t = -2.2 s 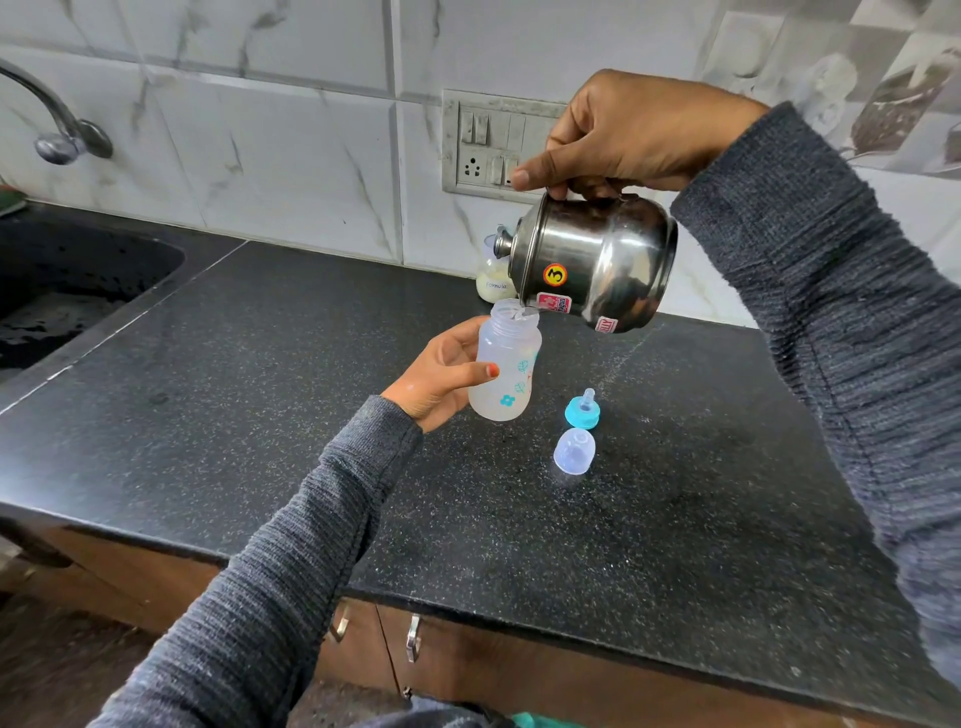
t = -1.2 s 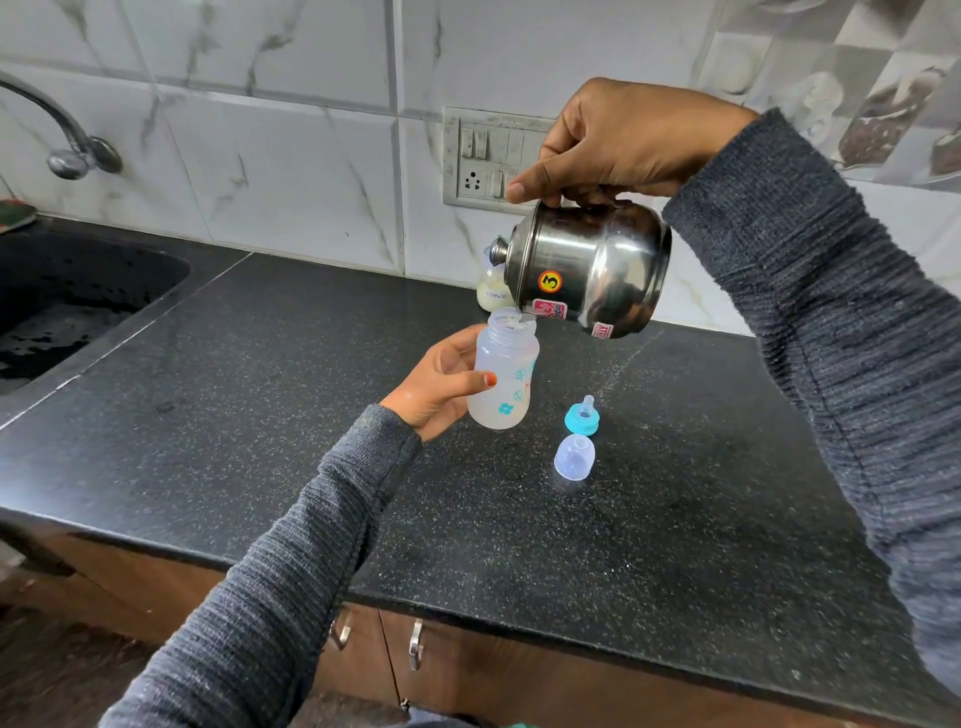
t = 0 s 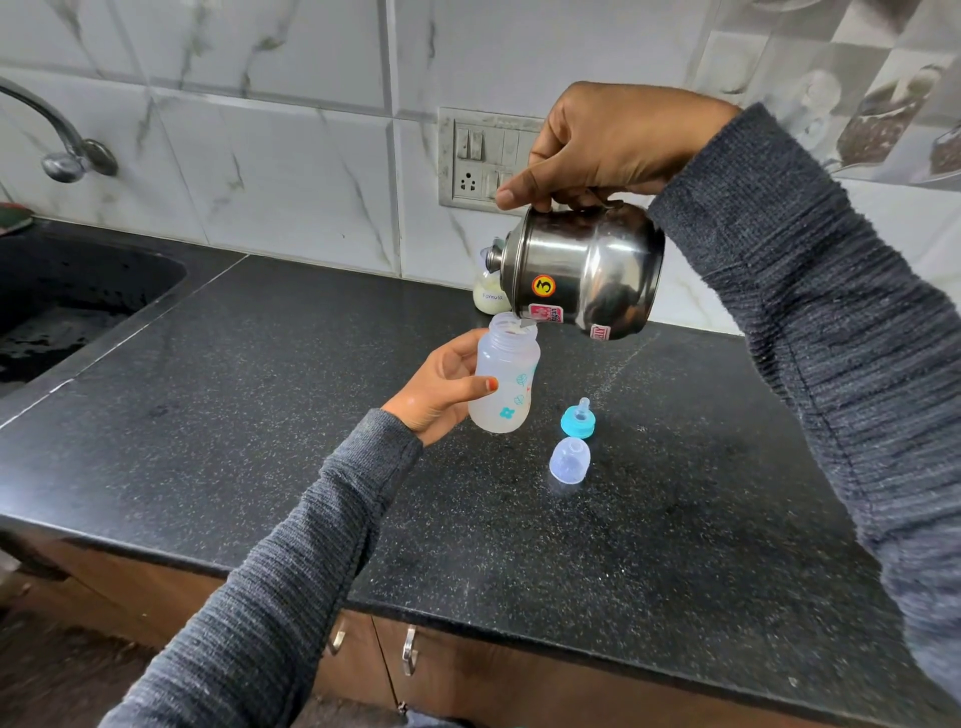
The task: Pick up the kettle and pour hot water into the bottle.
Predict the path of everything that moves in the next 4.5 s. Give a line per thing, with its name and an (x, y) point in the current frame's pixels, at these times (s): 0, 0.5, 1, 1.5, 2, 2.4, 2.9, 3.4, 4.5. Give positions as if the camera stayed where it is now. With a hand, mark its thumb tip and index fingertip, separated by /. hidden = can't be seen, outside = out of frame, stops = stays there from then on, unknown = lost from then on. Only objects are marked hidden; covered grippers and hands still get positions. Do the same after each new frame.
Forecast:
small steel kettle: (578, 270) (577, 272) (565, 274) (552, 282) (545, 292) (551, 319) (581, 359) (591, 378) (586, 341)
translucent baby bottle: (505, 375) (509, 376) (506, 377) (501, 378) (501, 381) (499, 391) (500, 409) stops
left hand: (512, 381)/(517, 345) (517, 383)/(520, 345) (516, 388)/(516, 348) (513, 386)/(507, 346) (502, 394)/(501, 352) (502, 402)/(496, 359) (507, 423)/(497, 384) (508, 430)/(498, 393) (553, 341)/(553, 323)
right hand: (489, 199)/(539, 212) (486, 208)/(536, 216) (470, 214)/(523, 223) (461, 227)/(509, 234) (454, 247)/(498, 249) (498, 265)/(535, 274) (590, 317)/(602, 333) (631, 356)/(626, 369) (629, 317)/(624, 328)

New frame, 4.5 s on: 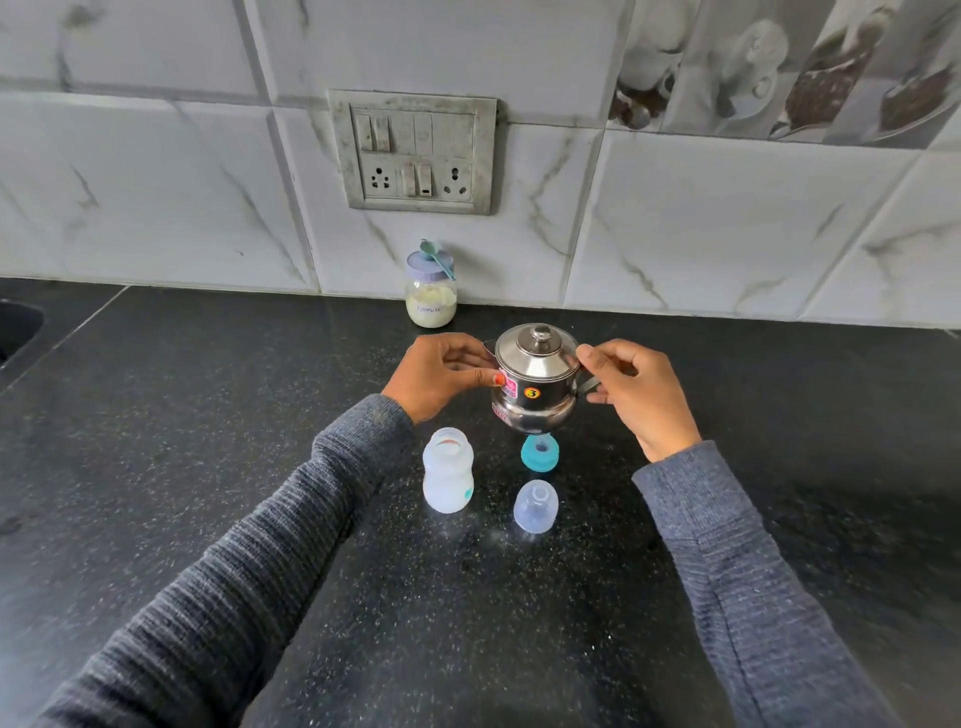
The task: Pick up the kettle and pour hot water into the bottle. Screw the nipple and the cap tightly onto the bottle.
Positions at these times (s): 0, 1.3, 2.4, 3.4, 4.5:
small steel kettle: (536, 378) (572, 298) (572, 304) stops
nipple with turquoise screw ring: (541, 452) (541, 452) (541, 452) (541, 452) (497, 420)
left hand: (498, 382)/(495, 360) (559, 296)/(547, 284) (557, 301)/(533, 278) (500, 536)/(499, 485) (499, 490)/(465, 422)
right hand: (584, 347)/(579, 357) (605, 279)/(607, 281) (591, 296)/(601, 285) (564, 468)/(562, 429) (491, 443)/(506, 384)

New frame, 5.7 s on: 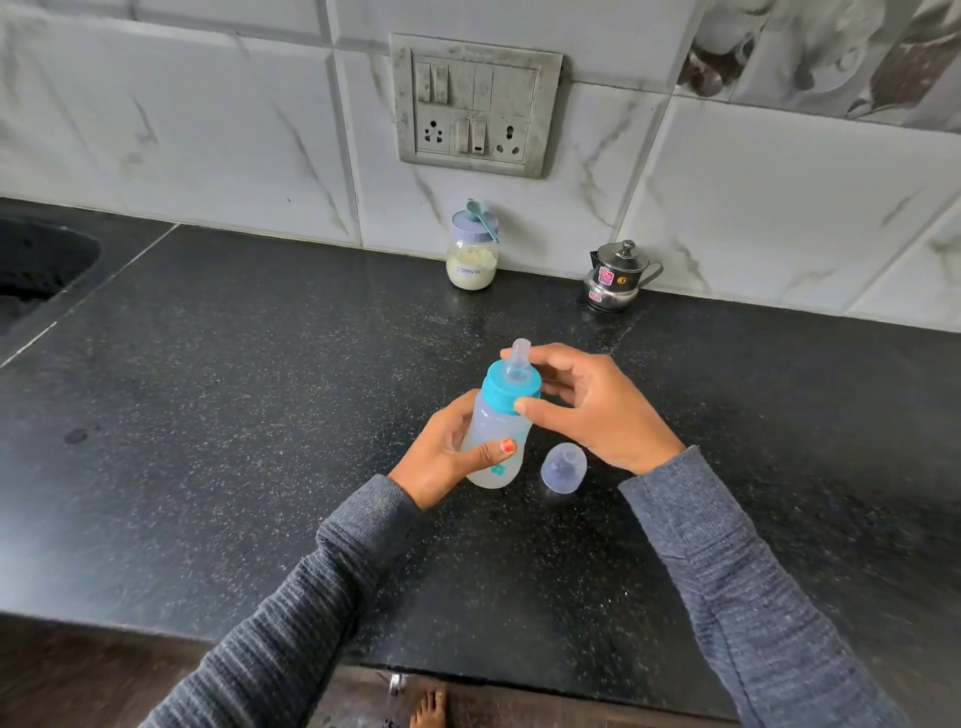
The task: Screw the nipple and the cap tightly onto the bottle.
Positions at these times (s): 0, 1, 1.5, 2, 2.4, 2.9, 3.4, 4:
translucent baby bottle: (497, 440) (533, 474) (542, 498) (529, 511) (538, 510) (555, 501) (550, 487) (537, 465)
nipple with turquoise screw ring: (512, 380) (552, 398) (560, 411) (563, 422) (580, 424) (596, 415) (590, 404) (575, 390)
left hand: (526, 445)/(516, 400) (555, 475)/(552, 415) (565, 495)/(575, 443) (555, 502)/(571, 455) (562, 496)/(590, 452) (593, 484)/(589, 441) (586, 470)/(588, 427) (573, 457)/(566, 413)
right hand: (514, 406)/(505, 356) (548, 423)/(542, 366) (561, 430)/(551, 387) (552, 444)/(533, 395) (583, 439)/(542, 376) (581, 436)/(557, 373) (590, 424)/(560, 355) (563, 401)/(557, 348)

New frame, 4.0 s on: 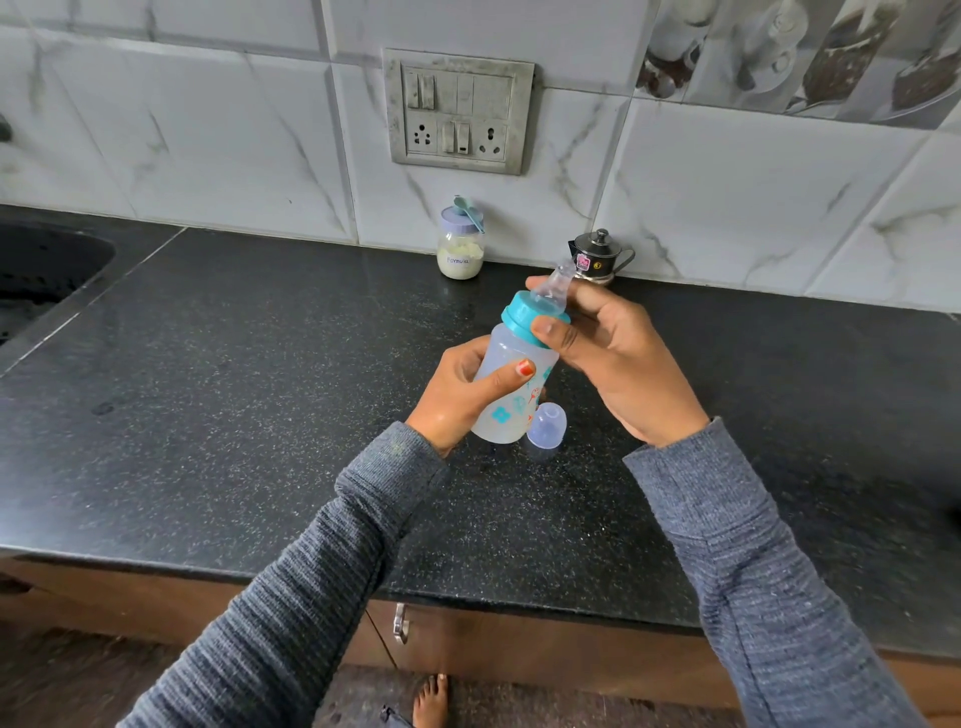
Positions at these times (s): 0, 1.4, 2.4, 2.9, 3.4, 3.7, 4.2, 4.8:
nipple with turquoise screw ring: (538, 312) (565, 313) (545, 312) (546, 318) (539, 302) (535, 306) (537, 293) (543, 305)
left hand: (538, 365)/(537, 350) (564, 366)/(557, 347) (551, 364)/(548, 339) (566, 376)/(549, 351) (561, 374)/(550, 351) (551, 365)/(535, 343) (554, 363)/(547, 345) (560, 398)/(553, 352)
right hand: (530, 324)/(524, 283) (522, 314)/(538, 281) (520, 326)/(549, 278) (510, 329)/(519, 290) (527, 313)/(506, 282) (509, 320)/(513, 289) (495, 288)/(484, 274) (497, 309)/(499, 256)

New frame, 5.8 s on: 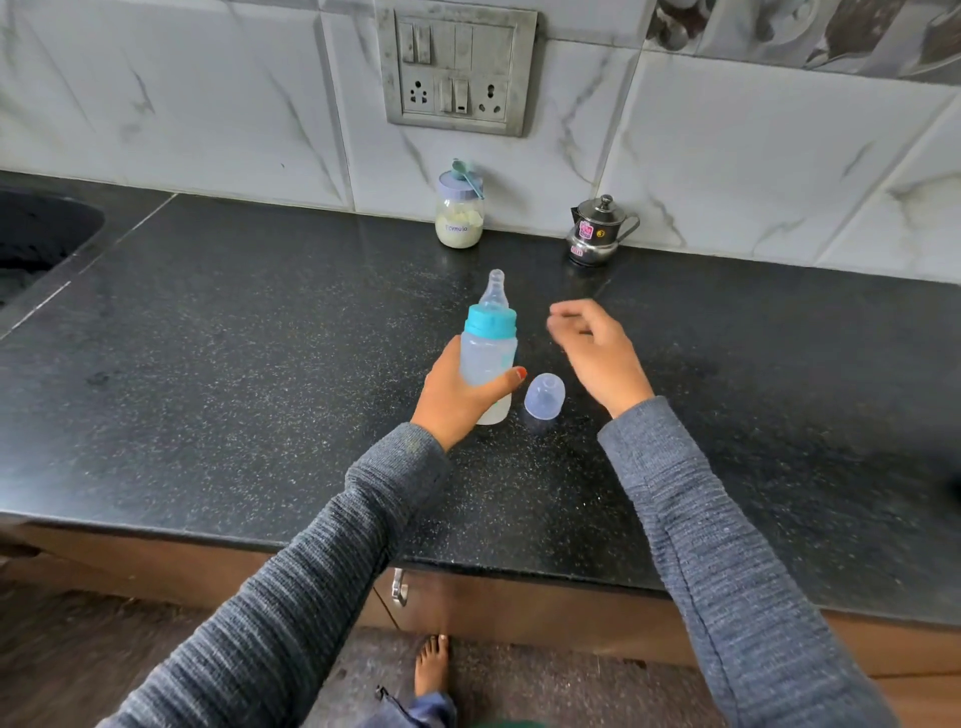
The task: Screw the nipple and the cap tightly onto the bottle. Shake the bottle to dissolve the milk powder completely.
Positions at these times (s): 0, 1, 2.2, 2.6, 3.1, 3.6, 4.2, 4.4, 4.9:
translucent baby bottle: (486, 377) (500, 398) (503, 390) (494, 376) (526, 377) (539, 376) (546, 366) (552, 405) (518, 435)
nipple with turquoise screw ring: (491, 317) (518, 332) (520, 316) (527, 322) (549, 333) (566, 333) (597, 367) (555, 367) (573, 403)
clear bottle cap: (544, 396) (540, 291) (530, 305) (538, 315) (559, 316) (575, 314) (609, 365) (560, 346) (596, 402)
left hand: (522, 369)/(493, 342) (524, 382)/(518, 365) (536, 360)/(530, 372) (514, 380)/(483, 336) (438, 312)/(440, 309) (453, 352)/(450, 332) (465, 382)/(453, 344) (461, 403)/(449, 360) (451, 438)/(436, 391)
right hand: (550, 317)/(548, 309) (544, 284)/(548, 242) (524, 297)/(519, 258) (494, 361)/(532, 297) (510, 368)/(567, 282) (527, 363)/(589, 287) (566, 353)/(583, 345) (542, 354)/(614, 290) (539, 407)/(591, 373)

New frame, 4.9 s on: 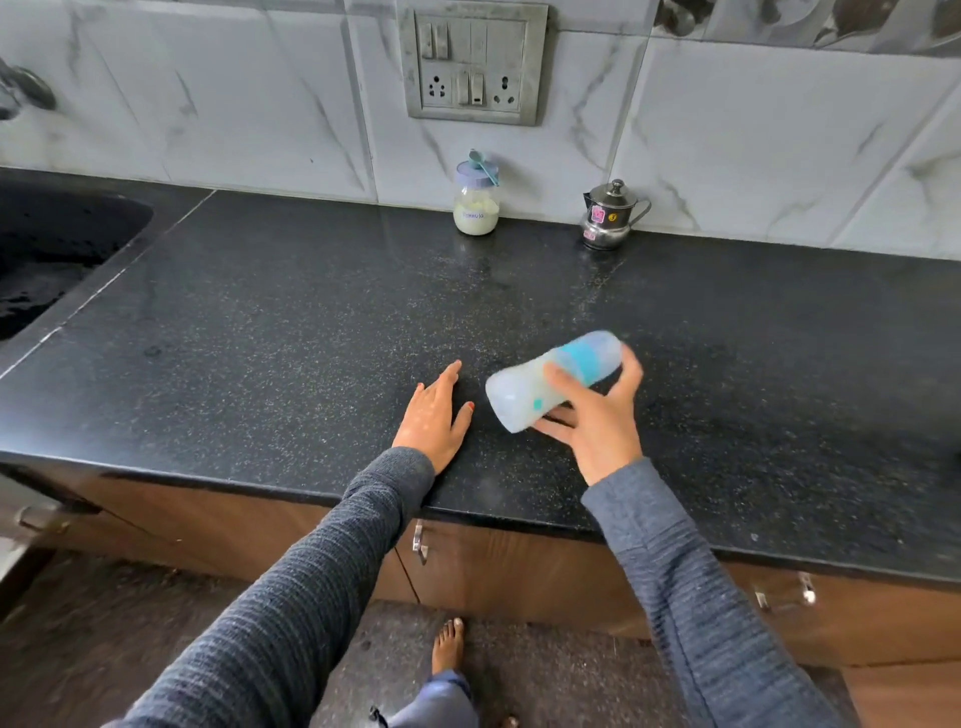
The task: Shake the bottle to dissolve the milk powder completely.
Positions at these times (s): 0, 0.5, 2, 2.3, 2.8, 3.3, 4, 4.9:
translucent baby bottle: (527, 392) (524, 383) (502, 392) (500, 415) (504, 407) (516, 392) (506, 418) (529, 431)
nipple with turquoise screw ring: (578, 362) (576, 356) hidden (554, 382) (559, 392) (536, 392) (505, 392) (537, 386)
clear bottle cap: (596, 353) (587, 352) (558, 385) (574, 372) (572, 392) (544, 382) (505, 368) (539, 362)
right hand: (546, 363)/(596, 336) (542, 364)/(581, 340) (528, 378)/(534, 359) (529, 371)/(577, 345) (533, 377)/(560, 366) (542, 376)/(537, 377) (485, 408)/(517, 326) (507, 396)/(549, 323)

